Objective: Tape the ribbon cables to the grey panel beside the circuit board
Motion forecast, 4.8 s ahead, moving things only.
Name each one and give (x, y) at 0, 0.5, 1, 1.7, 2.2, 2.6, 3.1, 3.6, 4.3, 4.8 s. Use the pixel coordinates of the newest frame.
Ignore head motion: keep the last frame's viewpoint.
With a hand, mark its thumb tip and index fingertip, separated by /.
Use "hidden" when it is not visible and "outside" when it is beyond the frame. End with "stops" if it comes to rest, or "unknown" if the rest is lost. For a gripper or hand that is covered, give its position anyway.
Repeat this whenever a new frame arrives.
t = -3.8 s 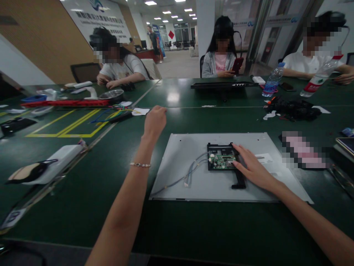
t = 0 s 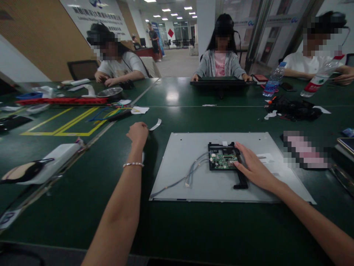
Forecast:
long white tape strip: (157, 125) (159, 125) (166, 126) (200, 166) (198, 164) (198, 164) (201, 168) (202, 169) (204, 174) (202, 169)
left hand: (145, 128)/(147, 127) (149, 130)/(149, 126) (155, 122)/(160, 122) (196, 152)/(197, 158) (193, 152)/(197, 159) (192, 151)/(195, 155) (197, 166)/(193, 168) (199, 169)/(193, 166) (202, 173)/(200, 166) (182, 147)/(183, 149)
right hand: (236, 163)/(236, 144) (236, 163)/(235, 144) (236, 164)/(235, 145) (221, 185)/(211, 164) (210, 199)/(201, 179) (208, 203)/(201, 182) (208, 204)/(201, 183) (209, 204)/(202, 184) (277, 145)/(274, 138) (286, 155)/(284, 158)

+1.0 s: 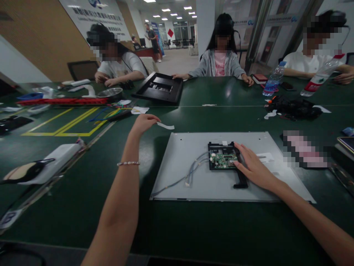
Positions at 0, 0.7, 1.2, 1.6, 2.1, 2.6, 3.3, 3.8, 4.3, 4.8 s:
long white tape strip: (165, 126) (200, 165) (198, 164) (198, 163) (200, 167) (201, 168) (204, 173) (201, 168) stops
left hand: (155, 122)/(160, 122) (195, 151)/(197, 157) (193, 152)/(197, 159) (192, 151)/(195, 155) (197, 165)/(193, 168) (198, 168)/(193, 166) (202, 173)/(200, 165) (182, 147)/(183, 149) (179, 152)/(181, 143) (189, 147)/(190, 146)
right hand: (235, 163)/(234, 144) (220, 184)/(211, 164) (210, 198)/(201, 178) (208, 203)/(201, 182) (208, 203)/(201, 182) (209, 203)/(202, 183) (277, 144)/(274, 137) (286, 154)/(284, 157) stops

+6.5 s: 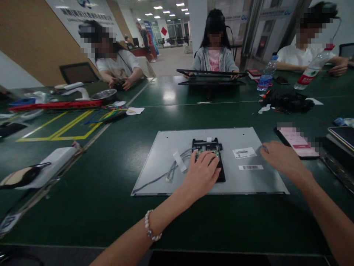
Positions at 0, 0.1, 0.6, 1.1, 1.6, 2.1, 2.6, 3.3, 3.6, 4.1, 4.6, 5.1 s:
grey metal panel: (208, 162) (206, 162) (201, 162) (184, 162) (177, 161) (166, 157) (154, 155) (136, 155) (137, 154) (138, 154) stops
circuit board in black bracket with cables: (206, 152) (205, 152) (199, 155) (181, 155) (174, 153) (164, 150) (150, 149) (129, 150) (129, 150) (131, 148) (131, 148) (135, 139)
left hand: (219, 169)/(220, 161) (221, 171)/(222, 163) (229, 180)/(229, 168) (242, 197)/(239, 173) (238, 196)/(232, 166) (217, 186)/(216, 159) (200, 181)/(200, 155) (185, 157)/(184, 149) (184, 161)/(185, 148) (185, 163)/(186, 146) (170, 154)/(169, 141) (145, 143)/(134, 139)
right hand: (263, 148)/(264, 154) (262, 149)/(262, 153) (256, 151)/(258, 156) (241, 158)/(237, 157) (236, 165)/(232, 164) (231, 175)/(222, 168) (214, 214)/(202, 181) (178, 212)/(173, 181) (176, 207)/(170, 180) stops

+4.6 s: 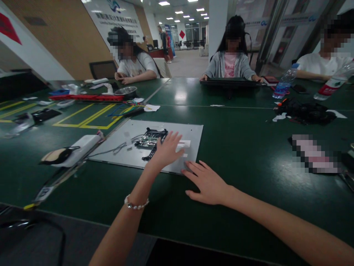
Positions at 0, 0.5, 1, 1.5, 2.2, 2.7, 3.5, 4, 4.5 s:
grey metal panel: (153, 147) (153, 147) (153, 147) (153, 147) (153, 147) (153, 147) (157, 147) (172, 153) (177, 154)
circuit board in black bracket with cables: (150, 140) (153, 133) (151, 130) (153, 131) (153, 131) (153, 131) (153, 131) (162, 138) (165, 139)
long white tape strip: (128, 141) (128, 141) (128, 141) (133, 128) (138, 113) (158, 116) stops
left hand: (182, 150)/(183, 138) (160, 138)/(151, 132) (158, 133)/(149, 130) (145, 136)/(138, 129) (132, 123)/(130, 125) (153, 120)/(153, 121) (132, 130)/(127, 126) (122, 137)/(119, 137) (125, 136)/(127, 135)

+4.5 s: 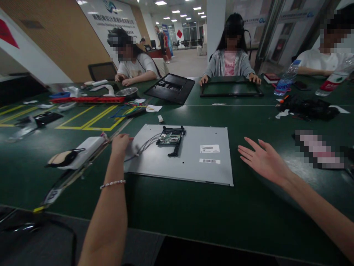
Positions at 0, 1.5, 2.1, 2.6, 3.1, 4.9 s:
grey metal panel: (181, 153) (208, 156) (218, 157) (222, 157) (223, 158) (236, 164)
circuit board in black bracket with cables: (171, 137) (198, 141) (208, 142) (212, 143) (212, 143) (225, 148)
left hand: (130, 136)/(131, 135) (157, 132)/(158, 130) (165, 131)/(164, 129) (169, 132)/(169, 131) (169, 134)/(169, 131) (182, 139)/(181, 133)
right hand: (258, 141)/(246, 137) (280, 133)/(272, 130) (284, 135)/(278, 131) (282, 136)/(277, 133) (285, 135)/(279, 133) (276, 145)/(278, 137)

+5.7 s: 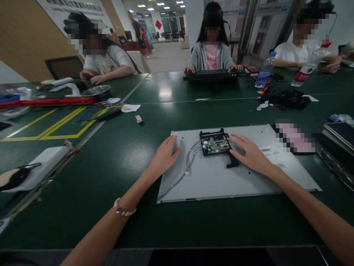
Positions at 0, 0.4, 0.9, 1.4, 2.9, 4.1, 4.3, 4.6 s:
circuit board in black bracket with cables: (215, 144) (216, 144) (225, 150) (227, 151) (229, 155) stops
long white tape strip: (139, 119) (139, 119) (139, 119) (139, 119) (138, 117) (145, 134) (143, 136) (142, 138)
left hand: (179, 148)/(179, 138) (184, 150)/(183, 140) (184, 151)/(185, 141) (184, 151)/(185, 141) (145, 127)/(141, 117) (147, 141)/(147, 143) (152, 143)/(150, 142) (165, 141)/(164, 134)
right hand: (232, 151)/(227, 140) (231, 152)/(225, 146) (237, 159)/(237, 155) (238, 159)/(233, 138) (241, 150)/(236, 134) (240, 150)/(234, 136) stops

